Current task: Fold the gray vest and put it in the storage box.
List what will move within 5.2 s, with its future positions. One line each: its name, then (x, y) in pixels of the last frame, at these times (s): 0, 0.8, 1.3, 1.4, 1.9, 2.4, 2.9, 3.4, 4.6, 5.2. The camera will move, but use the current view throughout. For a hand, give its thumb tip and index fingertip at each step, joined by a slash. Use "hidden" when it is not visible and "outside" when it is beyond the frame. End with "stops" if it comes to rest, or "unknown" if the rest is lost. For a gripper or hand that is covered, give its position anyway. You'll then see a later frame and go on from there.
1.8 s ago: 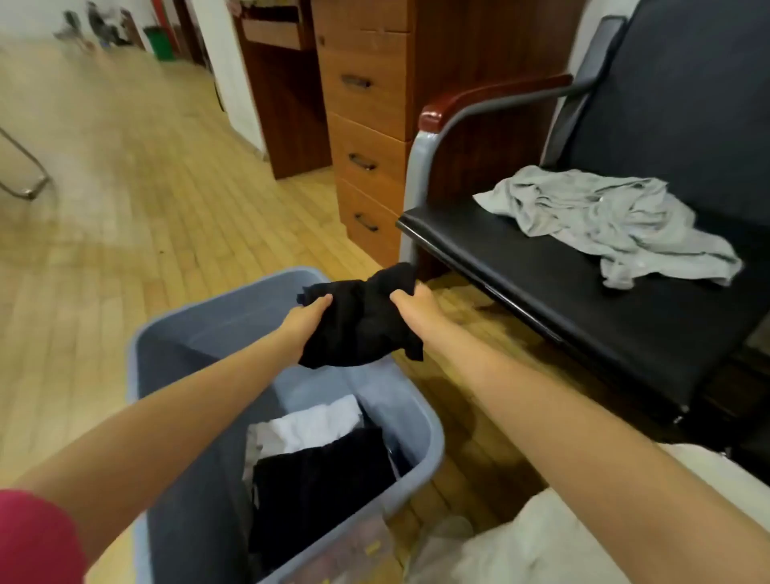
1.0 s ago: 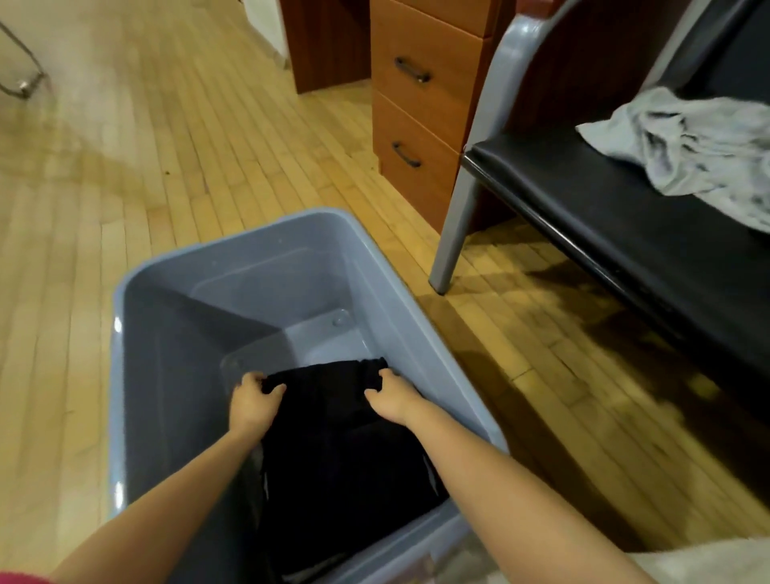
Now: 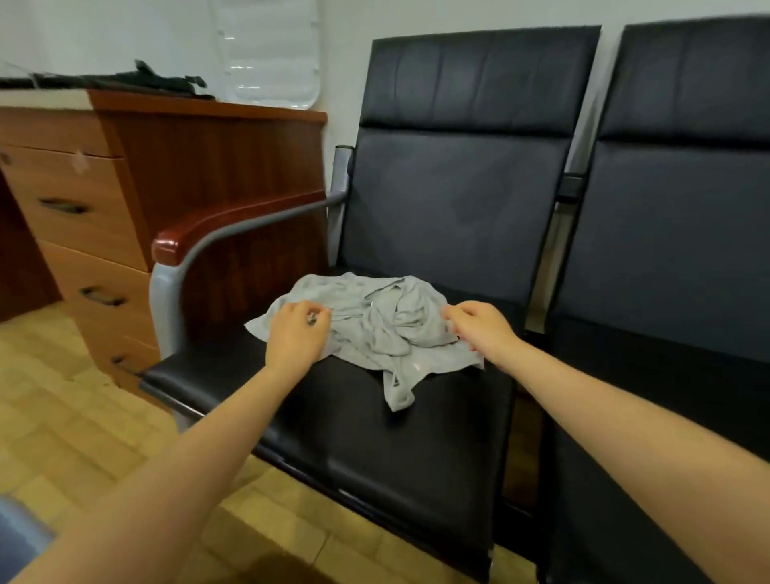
gray vest: (401, 311) (451, 270) (454, 353) (429, 351) (448, 221) (630, 285) (701, 427) (671, 423) (726, 432) (681, 432)
left hand: (325, 310)/(325, 322) (303, 306)/(308, 320) (359, 315)/(345, 307) (347, 332)/(329, 323) (328, 278)/(326, 284) (613, 225)/(633, 255) outside (614, 330)/(631, 336) (756, 347)/(744, 372) (686, 344)/(693, 359)
right hand: (445, 309)/(453, 333) (501, 219)/(480, 225) (466, 309)/(488, 311) (453, 370)/(475, 342) (538, 101)/(512, 124) outside outside outside outside outside

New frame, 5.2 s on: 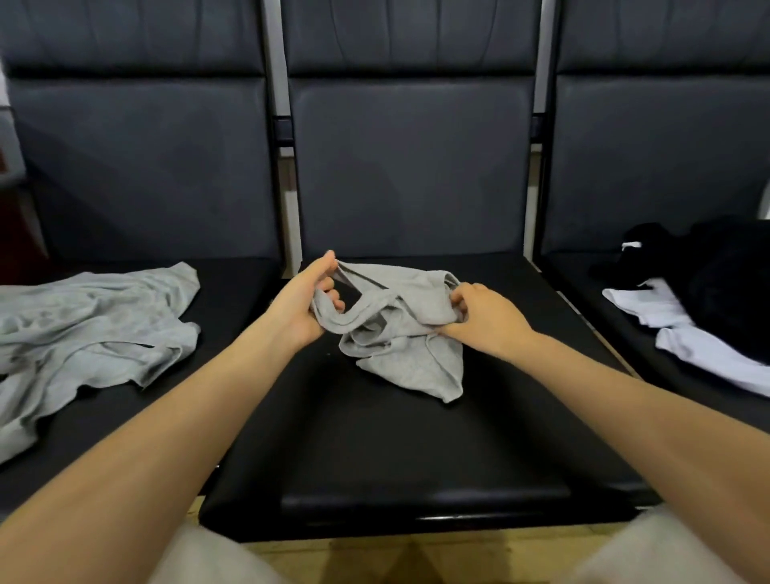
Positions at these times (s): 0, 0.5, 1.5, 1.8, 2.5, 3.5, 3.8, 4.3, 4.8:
gray vest: (401, 328) (398, 329) (410, 307) (417, 310) (426, 262) (431, 240) (417, 347) (417, 366) (432, 411)
left hand: (337, 259)/(339, 271) (330, 277)/(342, 285) (305, 214)/(335, 222) (331, 235)/(337, 246) (348, 71)/(354, 63) outside (329, 205)/(326, 206) (354, 250)/(345, 265) (343, 309)/(300, 301)
right hand: (435, 324)/(450, 310) (412, 320)/(424, 317) (512, 221)/(517, 257) (536, 221)/(541, 239) (559, 64)/(560, 69) outside (494, 202)/(495, 200) (459, 252)/(461, 256) (525, 318)/(553, 320)

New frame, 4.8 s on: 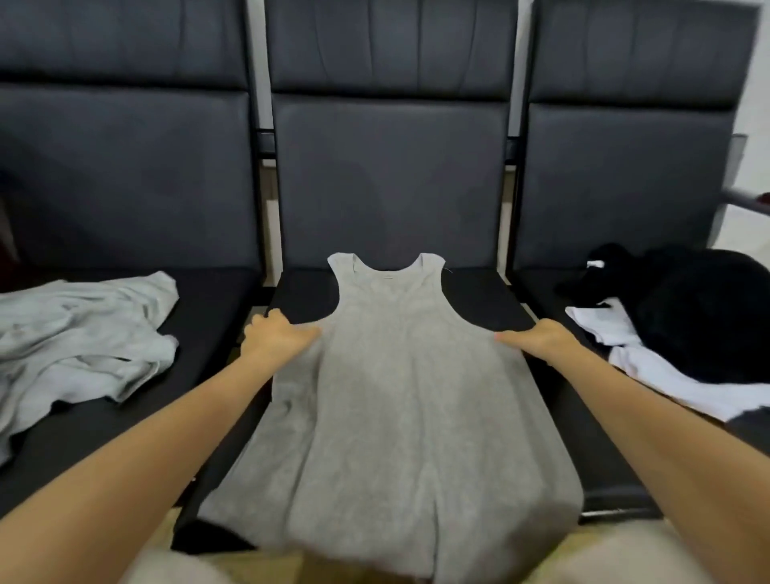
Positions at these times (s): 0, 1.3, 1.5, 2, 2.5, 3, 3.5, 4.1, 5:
gray vest: (403, 421) (400, 452) (407, 460) (409, 439) (408, 435) (385, 428) (392, 400) (390, 376) (403, 434)
left hand: (321, 323)/(279, 314) (275, 375)/(305, 376) (294, 396)/(317, 418) (248, 370)/(264, 361) (307, 353)/(295, 380) (329, 341)/(321, 348) (339, 282)/(322, 286) (324, 221)/(326, 226) (334, 326)/(315, 337)
right hand: (492, 334)/(518, 335) (489, 385)/(499, 393) (484, 383)/(488, 376) (523, 338)/(517, 343) (488, 350)/(504, 357) (420, 330)/(432, 329) (425, 287)/(438, 303) (426, 228)/(426, 229) (448, 318)/(461, 336)

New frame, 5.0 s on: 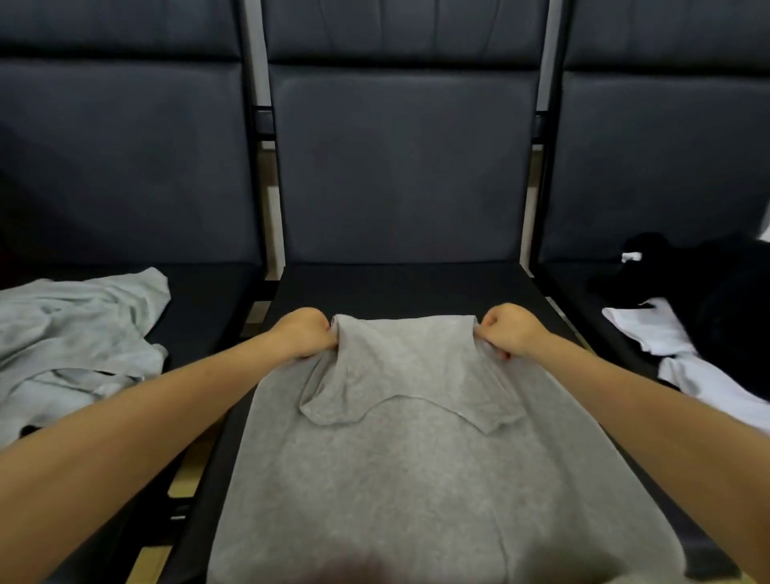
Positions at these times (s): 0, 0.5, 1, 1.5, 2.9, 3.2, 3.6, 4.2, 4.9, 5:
gray vest: (421, 458) (401, 388) (413, 413) (408, 415) (425, 364) (419, 358) (416, 383) (423, 392) (416, 339) (414, 333)
left hand: (342, 333)/(321, 347) (343, 266)/(333, 256) (371, 349)/(372, 346) outside/(425, 527) (317, 345)/(314, 347) (254, 359)/(267, 373) (296, 392)/(305, 407) (238, 338)/(251, 341) (274, 253)/(272, 275) (272, 251)/(276, 266)
right hand: (471, 322)/(486, 344) (453, 265)/(458, 261) (453, 339)/(446, 343) (455, 551)/(479, 542) (572, 357)/(569, 371) (608, 343)/(592, 335) (566, 394)/(591, 434) (591, 368)/(602, 391) (557, 266)/(558, 277) (555, 261)/(548, 278)

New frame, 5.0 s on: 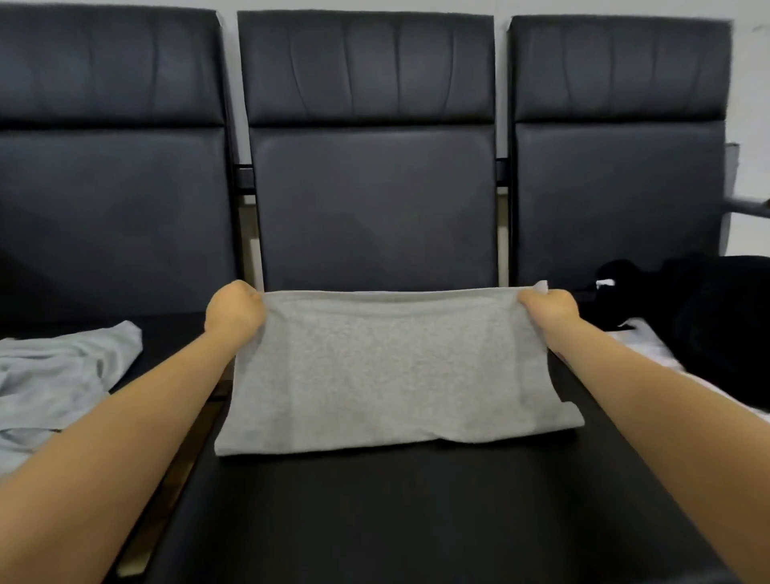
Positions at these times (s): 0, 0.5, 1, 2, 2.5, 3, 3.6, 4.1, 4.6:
gray vest: (397, 370) (412, 380) (403, 409) (362, 416) (413, 415) (371, 422) (388, 413) (310, 356) (215, 309)
left hand: (248, 293)/(252, 308) (362, 368)/(347, 341) (327, 414)/(322, 387) (339, 397)/(329, 383) (321, 396)/(309, 381) (307, 373)/(313, 412) (340, 367)/(343, 381) (276, 302)/(295, 307) (167, 282)/(200, 272)
right hand: (529, 287)/(525, 304) (489, 360)/(529, 349) (516, 346)/(516, 359) (401, 399)/(435, 412) (453, 323)/(468, 331) (398, 361)/(395, 364) (377, 364)/(380, 353) (345, 357)/(353, 363) (270, 331)/(266, 348)

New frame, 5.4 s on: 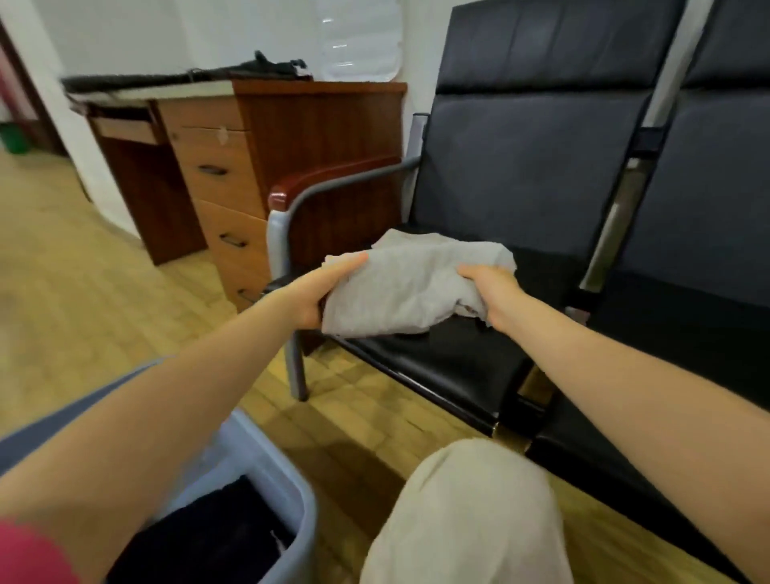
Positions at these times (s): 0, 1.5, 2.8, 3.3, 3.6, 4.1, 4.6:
gray vest: (403, 289) (191, 491) hidden hidden hidden hidden hidden
gray vest: (415, 240) (415, 240) (506, 296) (694, 345) (690, 396) (708, 408) outside
left hand: (363, 257)/(370, 277) (314, 267)/(321, 278) (518, 211)/(533, 229) (722, 275)/(709, 294) (745, 346)/(699, 373) (727, 345)/(671, 337) outside/(761, 399)
right hand: (448, 265)/(462, 271) (381, 258)/(372, 269) (621, 229)/(616, 235) outside outside outside outside

